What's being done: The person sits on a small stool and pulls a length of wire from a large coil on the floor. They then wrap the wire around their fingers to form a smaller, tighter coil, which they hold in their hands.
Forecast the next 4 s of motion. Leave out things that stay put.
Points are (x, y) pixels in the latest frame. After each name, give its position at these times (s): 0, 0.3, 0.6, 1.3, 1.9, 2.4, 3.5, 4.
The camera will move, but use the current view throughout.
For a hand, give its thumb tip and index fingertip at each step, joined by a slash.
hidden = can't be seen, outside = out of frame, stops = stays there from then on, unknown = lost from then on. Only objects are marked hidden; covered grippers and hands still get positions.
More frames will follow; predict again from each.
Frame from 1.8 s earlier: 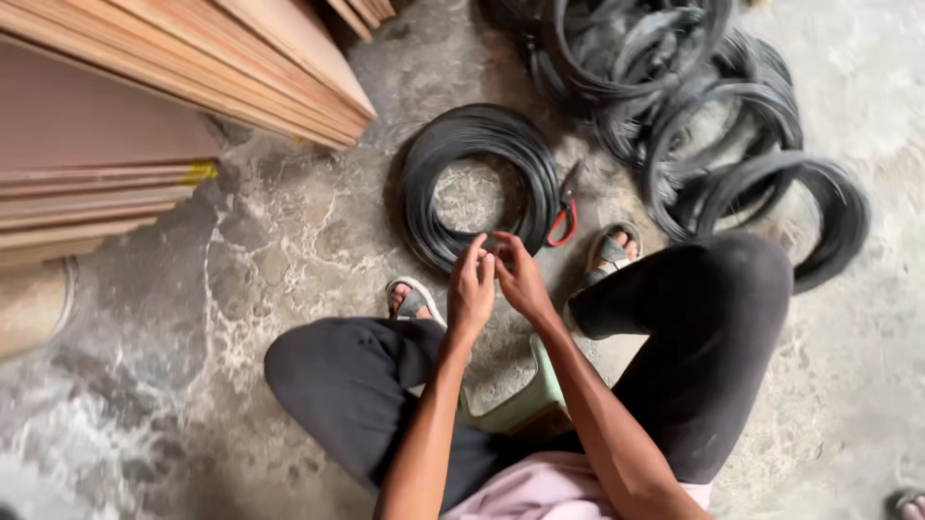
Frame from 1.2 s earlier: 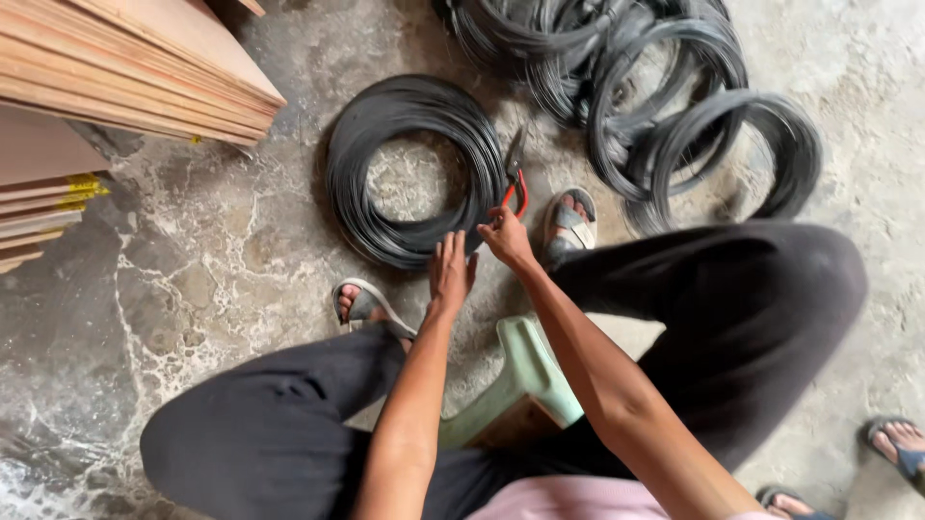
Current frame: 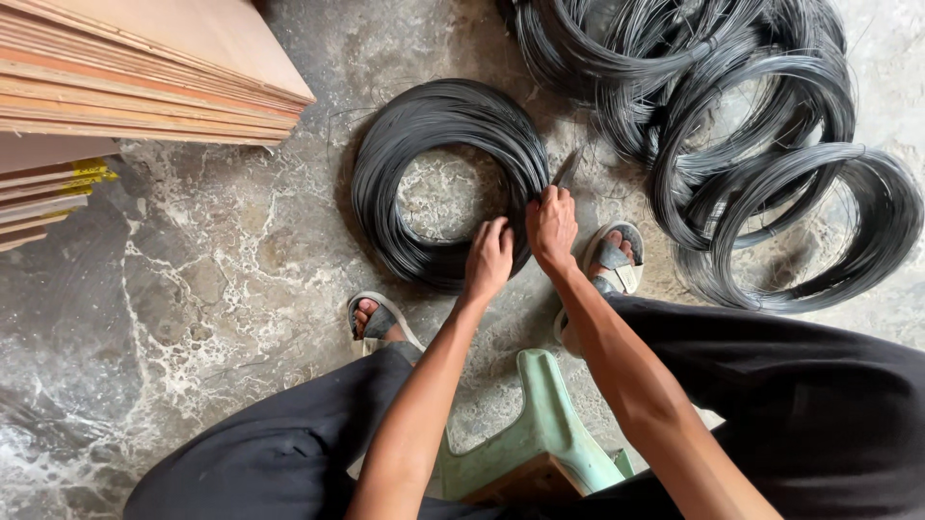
left hand: (511, 230)/(508, 219) (534, 188)/(531, 187) (523, 186)/(521, 188) (512, 202)/(504, 199) (482, 202)/(488, 202) (476, 280)/(476, 266) (490, 292)/(495, 270) (553, 221)/(530, 210)
right hand: (534, 204)/(544, 202) (523, 211)/(537, 201) (535, 191)/(553, 188) (528, 209)/(536, 203) (513, 209)/(525, 196) (513, 253)/(530, 269) (520, 238)/(541, 243) (531, 249)/(530, 251)

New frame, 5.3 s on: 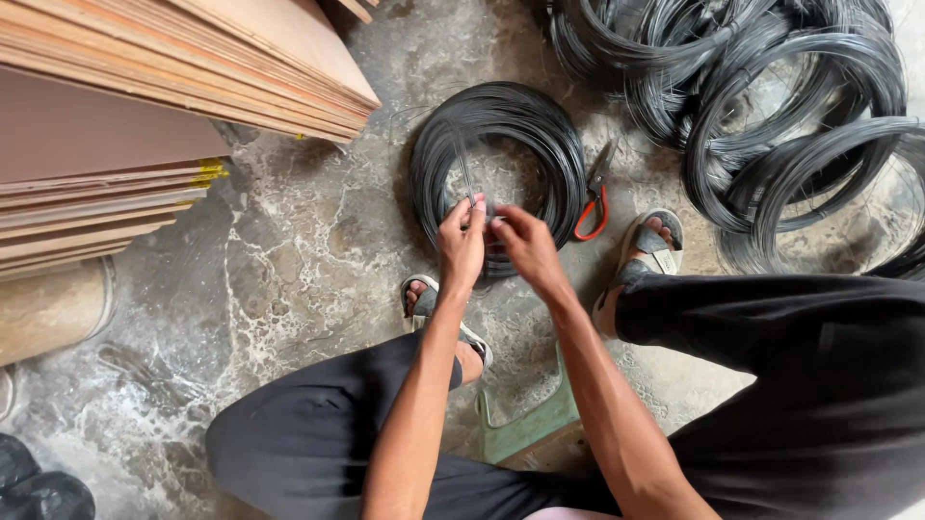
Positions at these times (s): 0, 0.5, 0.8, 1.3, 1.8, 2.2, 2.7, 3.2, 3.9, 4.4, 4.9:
small coil of thin dark wire: (474, 202) (371, 235) (349, 237) (498, 183) (518, 184) (514, 186) (468, 206) (395, 220) (382, 234) (443, 206) (452, 208)
left hand: (477, 203)/(482, 193) (361, 240)/(378, 242) (339, 239)/(360, 240) (513, 179)/(518, 185) (534, 187)/(533, 186) (528, 194)/(527, 190) (483, 195)/(487, 196) (395, 222)/(400, 219) (377, 223)/(386, 220) (457, 205)/(463, 209) (466, 205)/(474, 207)
right hand: (492, 222)/(488, 207) (516, 221)/(524, 210) (558, 201)/(581, 188) (555, 187)/(571, 178) (549, 206)/(554, 200) (556, 197)/(557, 187) (485, 226)/(481, 218) (454, 233)/(448, 225) (531, 216)/(576, 179) (553, 192)/(564, 186) (561, 192)/(567, 194)

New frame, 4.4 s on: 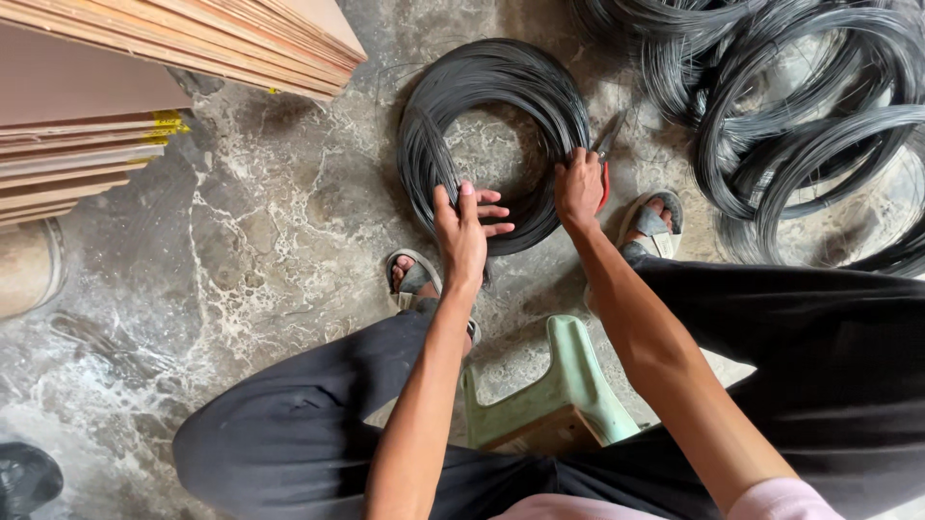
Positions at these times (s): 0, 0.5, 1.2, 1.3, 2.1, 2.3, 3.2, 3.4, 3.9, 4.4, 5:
small coil of thin dark wire: (448, 185) (458, 187) (427, 186) (414, 193) (354, 227) (352, 222) (450, 192) (474, 185) (387, 198) (280, 253) (190, 342)
left hand: (465, 184)/(470, 189) (474, 185)/(481, 186) (433, 169)/(442, 171) (412, 175)/(423, 177) (312, 221)/(321, 213) (326, 207)/(343, 203) (464, 187)/(466, 183) (492, 185)/(493, 187) (392, 218)/(402, 216) (254, 271)/(269, 258) (144, 375)/(174, 353)
right hand: (558, 167)/(571, 161) (569, 168)/(575, 171) (556, 188)/(589, 187) (544, 206)/(576, 212) (541, 227)/(546, 240) (554, 227)/(553, 231) (566, 198)/(597, 178) (561, 156)/(581, 113) (549, 111)/(550, 108) (492, 233)/(501, 254) (472, 217)/(483, 244)

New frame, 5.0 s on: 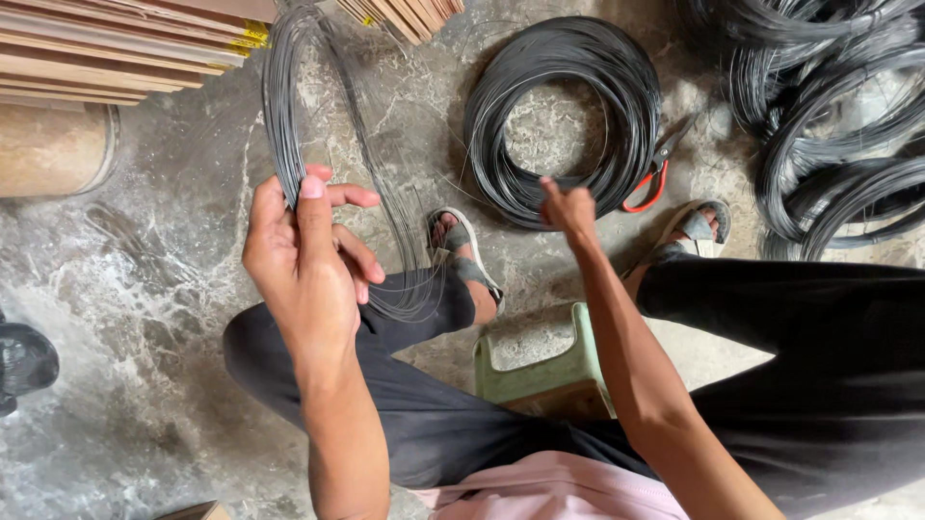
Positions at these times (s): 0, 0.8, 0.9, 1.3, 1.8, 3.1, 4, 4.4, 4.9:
small coil of thin dark wire: (344, 166) (295, 140) (303, 137) (348, 128) (329, 115) (450, 138) (384, 145) (400, 140) (402, 148)
left hand: (304, 182)/(326, 175) (235, 157)/(260, 151) (244, 156)/(266, 146) (295, 153)/(312, 150) (286, 155)/(301, 152) (471, 140)/(461, 136) (392, 133)/(394, 123) (379, 144)/(388, 140) (397, 165)/(404, 145)
right hand: (535, 180)/(537, 210) (540, 211)/(534, 212) (536, 214)/(525, 230) (547, 128)/(558, 97) (572, 85)/(556, 71) (475, 121)/(460, 78) (543, 162)/(532, 161) (516, 130)/(506, 125) (384, 130)/(394, 127)

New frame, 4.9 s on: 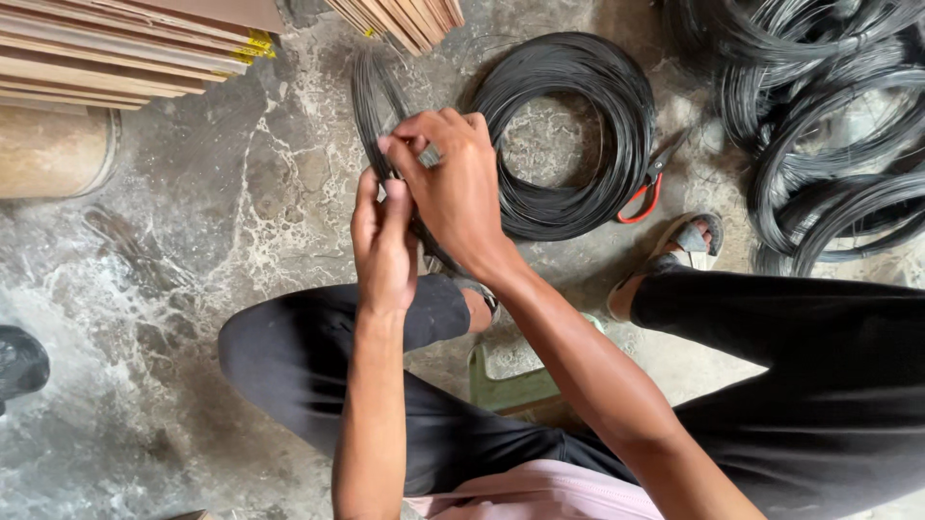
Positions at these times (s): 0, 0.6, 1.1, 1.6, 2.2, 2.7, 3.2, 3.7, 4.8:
small coil of thin dark wire: (397, 159) (328, 156) (318, 152) (302, 155) (339, 155) (363, 157) (423, 162) (397, 159) (418, 177)
left hand: (392, 175)/(399, 156) (304, 166)/(320, 157) (279, 161)/(294, 149) (250, 170)/(266, 157) (312, 163)/(311, 145) (359, 164)/(362, 149) (430, 182)/(424, 175) (402, 170)/(397, 165) (421, 179)/(414, 159)
right hand: (379, 141)/(390, 138) (574, 163)/(571, 158) (568, 133)/(558, 123) (619, 155)/(612, 154) (610, 199)/(635, 195) (556, 156)/(551, 167) (481, 130)/(481, 123) (538, 208)/(525, 220) (458, 228)/(451, 213)

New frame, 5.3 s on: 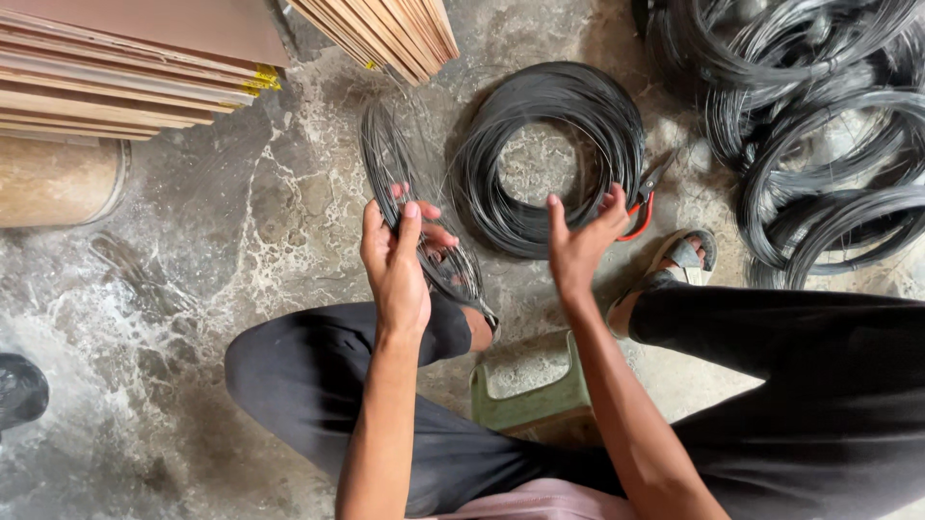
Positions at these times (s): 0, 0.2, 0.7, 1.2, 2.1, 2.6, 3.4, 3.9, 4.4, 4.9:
small coil of thin dark wire: (412, 202) (409, 195) (415, 193) (403, 201) (389, 200) (394, 187) (402, 197) (386, 185) (393, 194) (399, 190)
left hand: (409, 208)/(405, 195) (410, 206)/(410, 196) (409, 204)/(404, 189) (420, 222)/(397, 204) (372, 224)/(370, 203) (380, 219)/(377, 200) (386, 224)/(373, 199) (376, 220)/(363, 196) (386, 213)/(375, 192) (401, 210)/(388, 191)
right hand: (553, 197)/(613, 186) (556, 175)/(564, 181) (446, 251)/(447, 212) (419, 276)/(426, 268) (580, 183)/(581, 180) (510, 210)/(511, 202) (588, 209)/(641, 182) (593, 165)/(594, 163) (572, 134)/(573, 128) (558, 135)/(553, 126)

